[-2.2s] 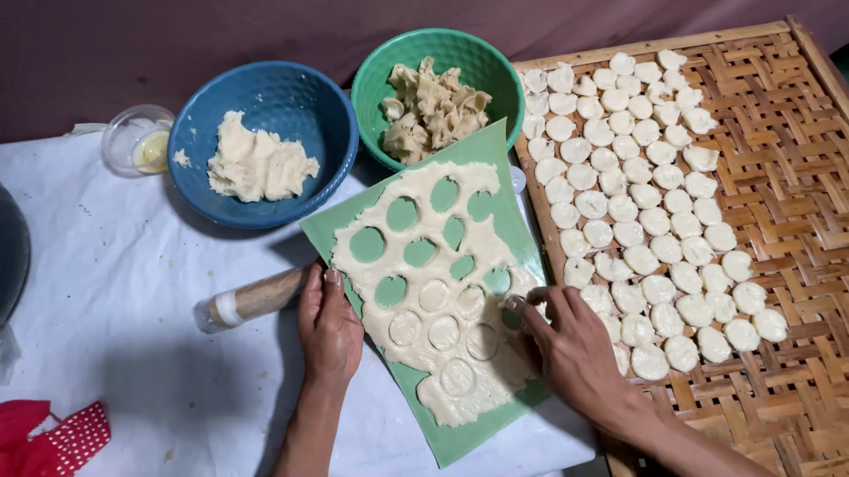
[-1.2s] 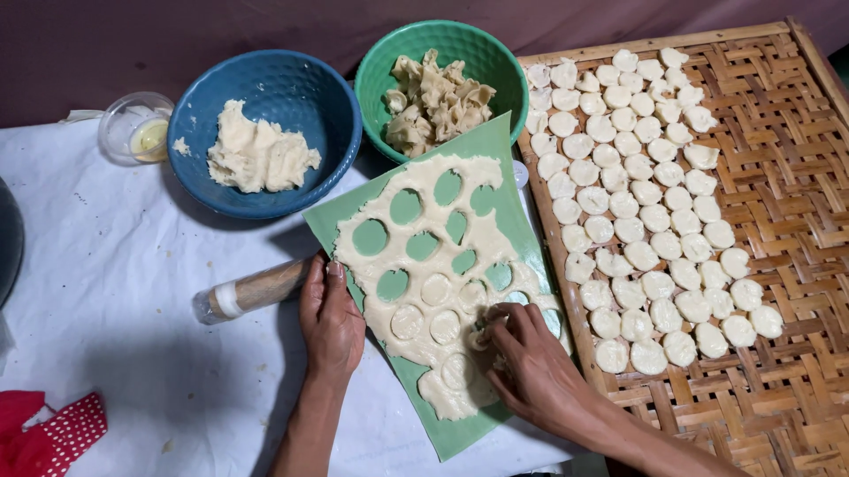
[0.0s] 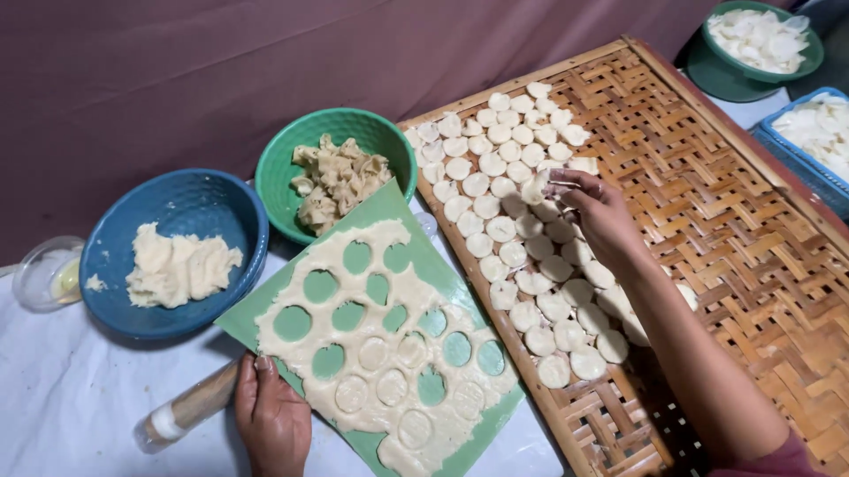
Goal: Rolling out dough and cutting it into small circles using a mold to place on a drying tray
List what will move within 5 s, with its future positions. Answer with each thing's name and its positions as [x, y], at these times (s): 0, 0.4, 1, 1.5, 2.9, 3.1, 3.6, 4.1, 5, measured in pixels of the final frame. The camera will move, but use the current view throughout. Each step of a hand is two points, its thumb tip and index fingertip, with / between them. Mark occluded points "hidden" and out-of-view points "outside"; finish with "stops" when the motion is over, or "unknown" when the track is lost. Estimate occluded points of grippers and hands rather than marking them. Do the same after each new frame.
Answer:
green plastic mat: [378, 342] [374, 350] [363, 351] [370, 352] [380, 343] [375, 341] [381, 342] [376, 347] [383, 350]
crumpled dough circle: [536, 189] [405, 273] [423, 273] stops
small dough circle: [391, 387] [391, 387] [391, 387] [392, 391] [576, 185] [599, 155] [599, 149] [591, 152] [591, 152]
right hand: [567, 197]/[550, 175] [444, 306]/[412, 280] [450, 403]/[415, 373] [408, 404]/[394, 381] [600, 194]/[589, 177] [625, 162]/[611, 144] [625, 169]/[607, 160] [458, 334]/[445, 315] [379, 413]/[362, 383]

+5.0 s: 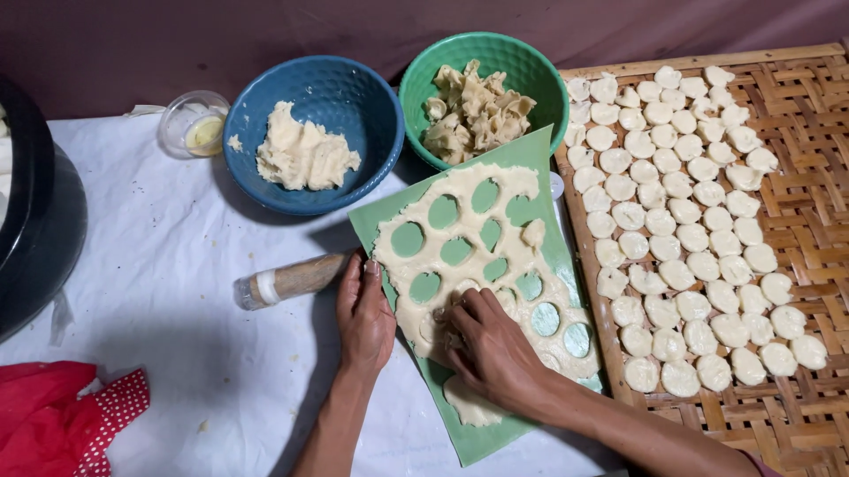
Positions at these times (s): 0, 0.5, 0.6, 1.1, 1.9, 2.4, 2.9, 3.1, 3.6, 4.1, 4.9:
green plastic mat: [478, 294] [477, 293] [476, 294] [473, 293] [477, 295] [478, 294] [475, 296] [475, 296] [470, 282] stops
small dough circle: [466, 290] [466, 290] [466, 290] [466, 290] [466, 290] [469, 300] [478, 308] [485, 306] [747, 183] [795, 183] [791, 184]
right hand: [452, 352]/[443, 319] [444, 350]/[438, 318] [459, 340]/[451, 302] [490, 314]/[490, 298] [476, 312]/[476, 294] [476, 318]/[482, 313] [488, 317]/[502, 316] [501, 317]/[511, 296] [767, 184]/[755, 180] [813, 212]/[805, 186] [542, 353]/[532, 315]

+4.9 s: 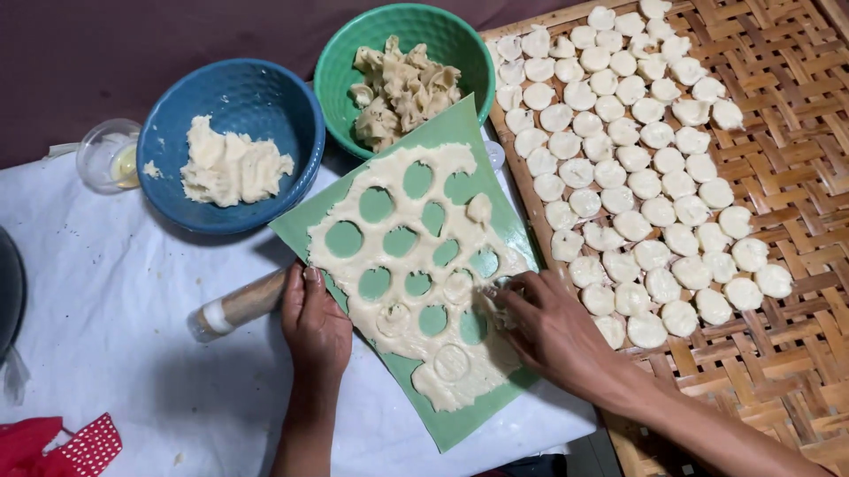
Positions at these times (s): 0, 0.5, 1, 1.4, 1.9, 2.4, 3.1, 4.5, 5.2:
small dough circle: [517, 349] [517, 349] [517, 349] [517, 349] [517, 349] [512, 344] [515, 345] [741, 132] [731, 140]
right hand: [509, 331]/[493, 295] [474, 309]/[470, 286] [478, 305]/[478, 294] [515, 292]/[509, 280] [534, 366]/[524, 338] [523, 375]/[519, 355] [528, 380]/[517, 344] [779, 153]/[758, 132] [590, 276]/[596, 236]

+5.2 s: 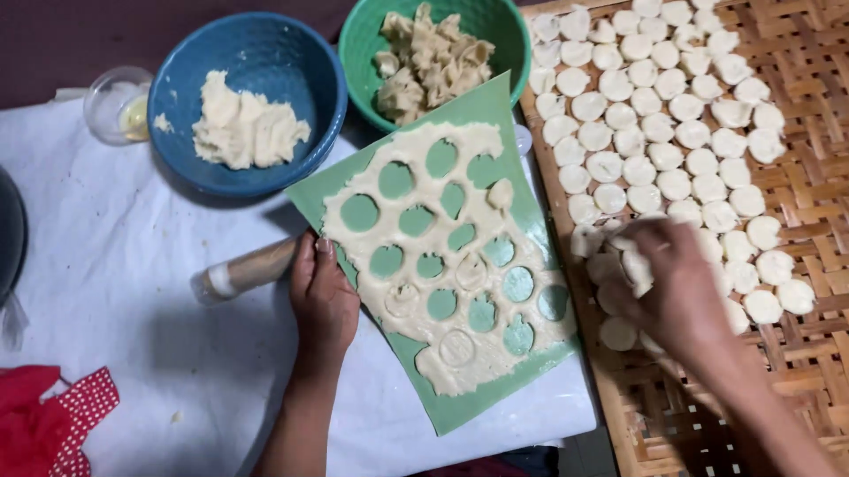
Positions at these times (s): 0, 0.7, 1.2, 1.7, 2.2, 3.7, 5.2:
green plastic mat: [440, 254] [441, 258] [441, 256] [443, 256] [436, 254] [448, 263] [344, 323]
rolled dough sheet with holes: [440, 250] [442, 252] [443, 254] [444, 253] [444, 254] [447, 257] [342, 323]
wooden rolling pin: [255, 269] [255, 269] [255, 269] [255, 269] [255, 269] [255, 269] [259, 237]
small dough circle: [456, 348] [456, 348] [456, 354] [464, 355] [486, 337] [766, 170] [766, 170]
left hand: [333, 244]/[341, 210] [330, 248]/[338, 222] [332, 249]/[338, 218] [333, 248]/[340, 220] [339, 251]/[346, 220] [338, 253]/[350, 236] [292, 447]/[262, 440]
right hand: [606, 275]/[617, 234] [469, 365]/[451, 325] [465, 369]/[454, 339] [478, 373]/[465, 346] [520, 356]/[497, 325] [626, 223]/[637, 201] [359, 214]/[346, 189]

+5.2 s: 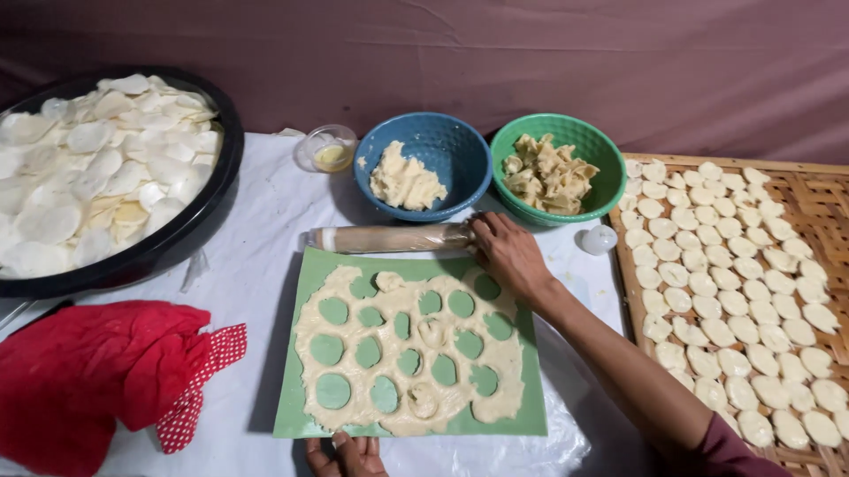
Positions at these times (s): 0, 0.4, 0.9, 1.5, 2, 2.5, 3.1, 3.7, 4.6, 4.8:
green plastic mat: [411, 344] [442, 323] [440, 309] [440, 309] [433, 322] [443, 322] [446, 328] [437, 331] [442, 328] [445, 328]
rolled dough sheet with holes: [409, 344] [437, 322] [434, 314] [434, 314] [434, 314] [429, 318] [436, 321] [426, 322] stops
wooden rolling pin: [398, 238] [415, 221] stops
small white plastic mold: [598, 240] [598, 240] [595, 236] [567, 298] [545, 372] [496, 340] [515, 357] [521, 315] [550, 289] [528, 267]
left hand: [343, 435]/[316, 421] [327, 417]/[269, 409] [349, 325]/[309, 275] [449, 254]/[463, 215] [301, 394]/[297, 374] [325, 395]/[326, 377] [327, 395]/[325, 377] [333, 414]/[327, 374] stops
right hand: [475, 247]/[475, 224] [599, 222]/[624, 193] [589, 241]/[613, 225] [566, 310]/[572, 280] [553, 375]/[560, 364] [497, 339]/[507, 322] [506, 377]/[508, 339] [523, 327]/[533, 308] [537, 294]/[562, 283] [530, 266]/[544, 265]

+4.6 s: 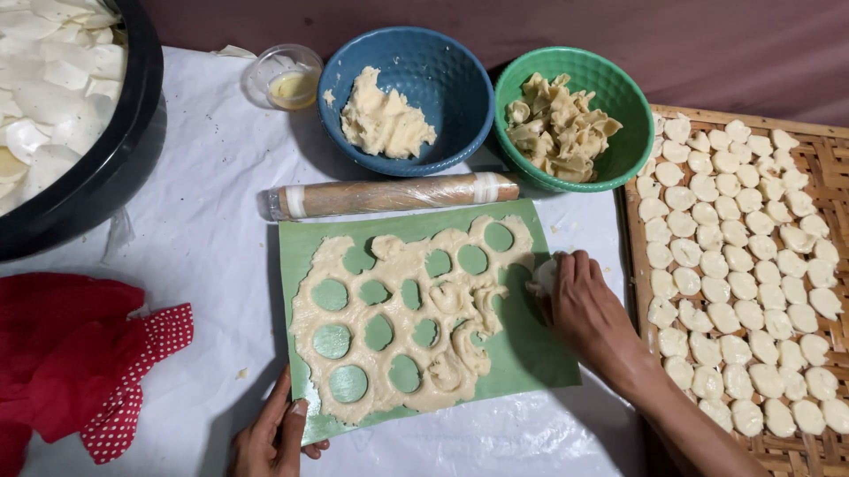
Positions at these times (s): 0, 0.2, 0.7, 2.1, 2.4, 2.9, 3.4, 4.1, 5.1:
green plastic mat: [424, 313] [428, 313] [427, 309] [446, 333] [466, 335] [484, 341] [482, 337] [496, 337] [505, 328]
rolled dough sheet with holes: [405, 315] [405, 319] [400, 317] [398, 358] [418, 360] [441, 359] [439, 375] [462, 365] [501, 348]
small white plastic mold: [547, 276] [523, 249] [508, 279] [388, 326] [475, 310] [433, 251] [354, 301] [496, 319] [612, 381]
crumpled dough circle: [387, 246] [387, 246] [387, 246] [360, 308] [391, 310] [391, 310] hidden hidden hidden
left hand: [300, 416]/[294, 368] [304, 413]/[299, 368] [303, 410]/[299, 364] [309, 429]/[312, 382] [332, 422]/[333, 376] [343, 417]/[334, 381] [341, 433]/[345, 407] [347, 416]/[349, 392] [360, 416]/[357, 391]
right hand: [534, 284]/[562, 271] [527, 250]/[542, 249] [511, 290]/[522, 260] [392, 354]/[383, 317] [469, 339]/[474, 285] [432, 252]/[445, 236] [346, 319]/[362, 294] [499, 355]/[491, 306] [612, 412]/[617, 347]

